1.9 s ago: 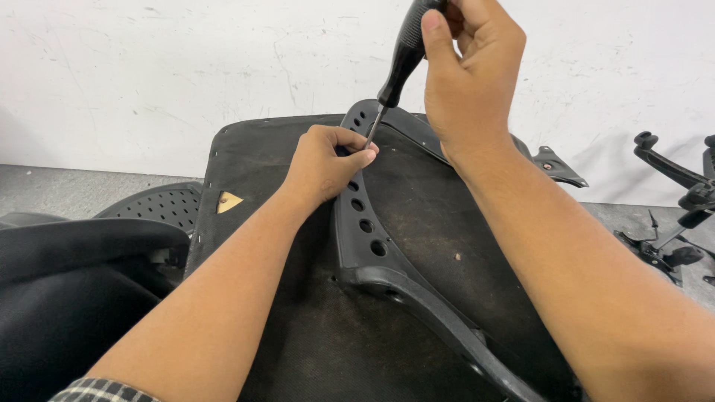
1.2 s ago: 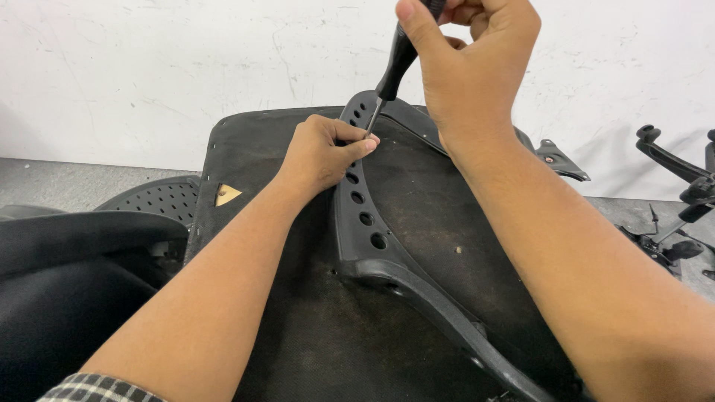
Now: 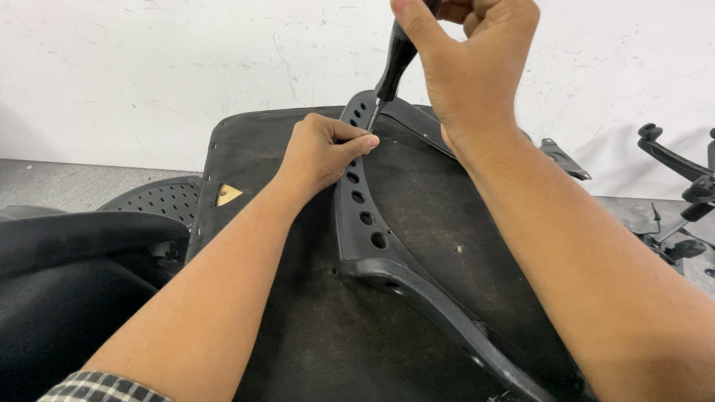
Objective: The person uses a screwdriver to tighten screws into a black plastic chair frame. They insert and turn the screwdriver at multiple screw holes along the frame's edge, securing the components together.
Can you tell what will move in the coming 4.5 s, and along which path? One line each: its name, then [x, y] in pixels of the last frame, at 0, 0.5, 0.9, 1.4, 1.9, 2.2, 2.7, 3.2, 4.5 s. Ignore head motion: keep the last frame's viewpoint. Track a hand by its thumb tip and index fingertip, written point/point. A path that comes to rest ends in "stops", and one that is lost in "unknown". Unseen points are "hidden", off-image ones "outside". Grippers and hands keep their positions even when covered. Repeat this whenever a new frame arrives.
right hand: outside/[414, 5] outside/[425, 14] [402, 2]/[420, 13] outside/[428, 15] outside/[424, 3] outside/[413, 1] outside/[418, 1] outside/[423, 15] outside/[423, 7]

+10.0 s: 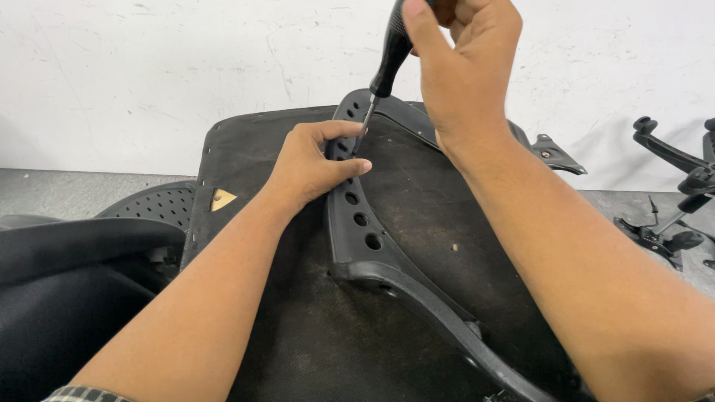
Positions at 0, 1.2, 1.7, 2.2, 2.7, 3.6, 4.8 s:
black-handled screwdriver: [390, 64] [392, 65] [400, 73] [397, 71] [450, 59] [478, 52] [609, 102]
black plastic chair frame: [381, 258] [378, 272] [376, 276] [376, 275] [376, 274] [388, 279] [388, 279]
small screw: [354, 154] [345, 156] [342, 160] [342, 160] [375, 156] [449, 170] hidden
left hand: [366, 168]/[363, 130] [343, 123]/[337, 142] [342, 126]/[335, 148] [340, 126]/[334, 147] [346, 108]/[336, 112] [488, 86]/[494, 100] [628, 128]/[626, 135]
right hand: [407, 3]/[406, 2] outside/[425, 10] [400, 13]/[406, 18] [407, 28]/[417, 32] outside/[475, 8] [495, 155]/[489, 133] [637, 260]/[634, 256]

